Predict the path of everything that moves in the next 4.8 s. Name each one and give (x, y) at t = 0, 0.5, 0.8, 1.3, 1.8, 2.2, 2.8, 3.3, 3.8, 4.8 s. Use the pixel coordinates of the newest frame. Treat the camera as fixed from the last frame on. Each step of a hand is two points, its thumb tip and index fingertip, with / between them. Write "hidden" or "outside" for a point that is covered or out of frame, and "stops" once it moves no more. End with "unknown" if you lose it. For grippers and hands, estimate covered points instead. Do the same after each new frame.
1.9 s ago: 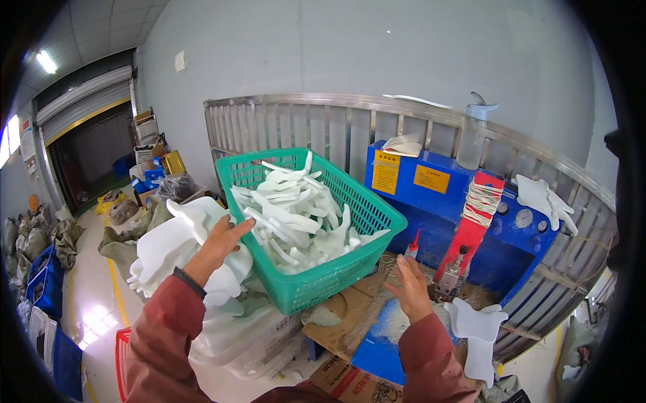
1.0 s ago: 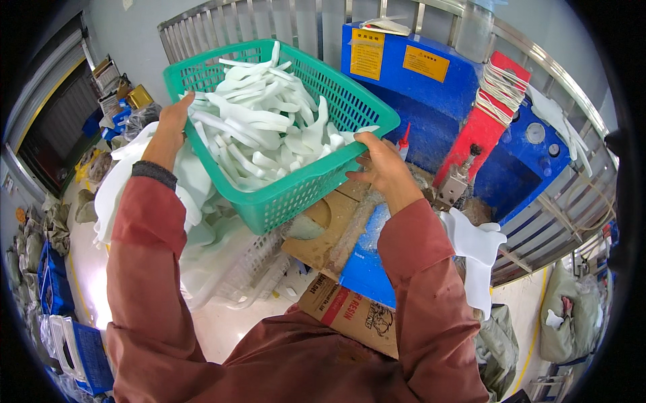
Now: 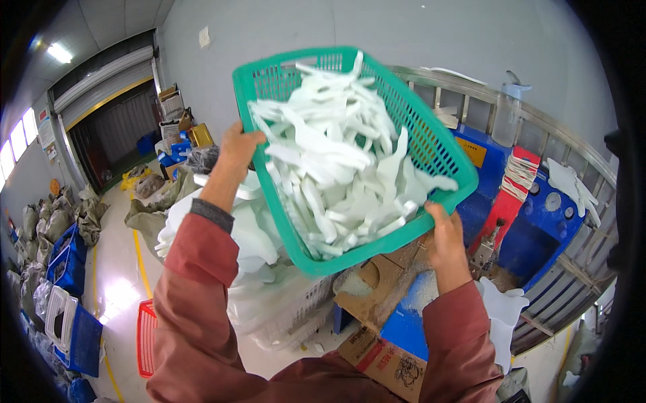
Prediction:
green plastic basket of foam pieces: (348, 161) (356, 151) (362, 212) (323, 254) (245, 161) (187, 184) (245, 227) (256, 221) (252, 210) (216, 189)
left hand: (261, 137)/(262, 128) (207, 73)/(215, 63) (166, 139)/(188, 126) (102, 246)/(113, 209) (77, 80)/(88, 80) (73, 133)/(80, 132) (134, 163)/(140, 165) (152, 161)/(157, 166) (154, 183)/(156, 178) (159, 216)/(147, 190)
right hand: (429, 202)/(427, 194) (509, 193)/(499, 179) (480, 278)/(485, 251) (436, 329)/(435, 303) (426, 171)/(408, 159) (290, 113)/(282, 124) (329, 152)/(319, 161) (330, 193)/(335, 196) (334, 219)/(341, 222) (226, 160)/(233, 122)

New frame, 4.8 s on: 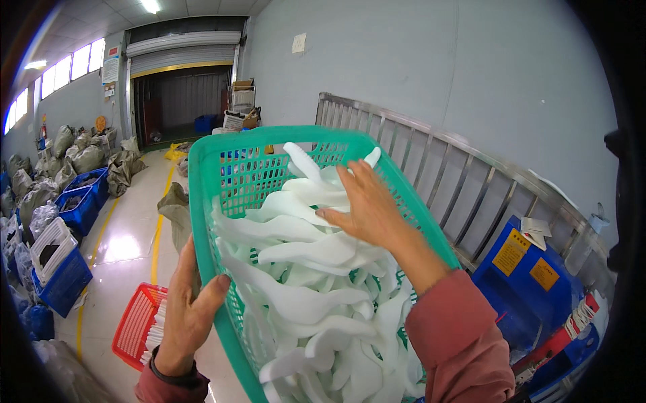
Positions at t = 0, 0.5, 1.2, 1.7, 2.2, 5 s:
green plastic basket of foam pieces: (318, 267) (323, 259) (310, 280) (313, 278) (311, 288) hidden
bunch of curved white foam pieces: hidden hidden (302, 236) (278, 261) (301, 199) (455, 340)
left hand: (225, 279)/(211, 224) (221, 270)/(209, 229) (214, 266)/(207, 228) (217, 263)/(209, 226) (207, 263)/(205, 227) unknown
right hand: (324, 214)/(344, 169) (298, 313)/(295, 254) (309, 265)/(310, 232) (299, 288)/(284, 250) (324, 229)/(328, 187) (404, 332)/(422, 321)

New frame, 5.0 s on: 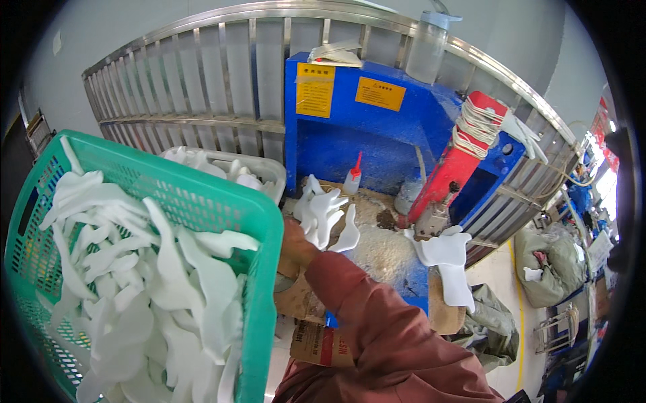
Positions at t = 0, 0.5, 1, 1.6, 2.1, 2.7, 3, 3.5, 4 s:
green plastic basket of foam pieces: hidden hidden hidden (107, 290) (74, 295) (65, 297) (63, 296) (56, 294) (58, 286)
bunch of curved white foam pieces: (322, 214) (322, 214) (315, 225) hidden hidden hidden hidden hidden hidden
bunch of curved white foam pieces: hidden hidden hidden hidden (126, 187) (99, 146) (111, 46) (83, 200) (89, 188)
right hand: (263, 242)/(274, 218) (266, 231)/(270, 219) (324, 203)/(328, 197) (141, 242)/(137, 193) (153, 229)/(142, 181) (128, 165)/(128, 134) (113, 104)/(129, 68) (106, 205)/(98, 179) (107, 205)/(103, 156)

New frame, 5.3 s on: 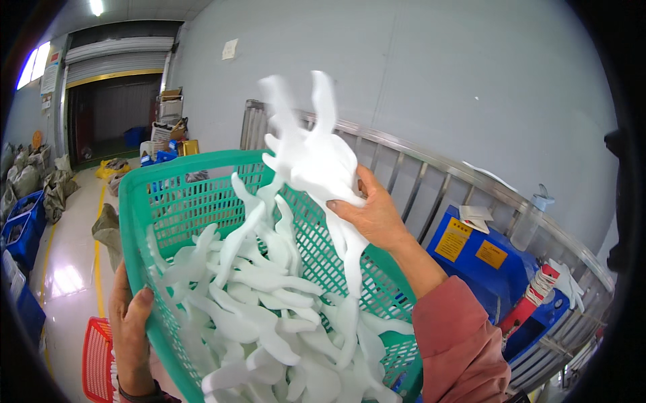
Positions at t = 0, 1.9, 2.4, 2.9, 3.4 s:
green plastic basket of foam pieces: (268, 287) (267, 304) (267, 313) (272, 317) (265, 303)
bunch of curved white foam pieces: (321, 166) (420, 313) hidden hidden hidden
left hand: (146, 290)/(142, 250) (108, 249)/(101, 227) (101, 257)/(97, 231) (112, 269)/(108, 240) (139, 290)/(137, 252)
right hand: (331, 200)/(346, 163) (430, 328)/(430, 325) (378, 320)/(357, 311) (365, 340)/(335, 333) (367, 288)/(366, 260)

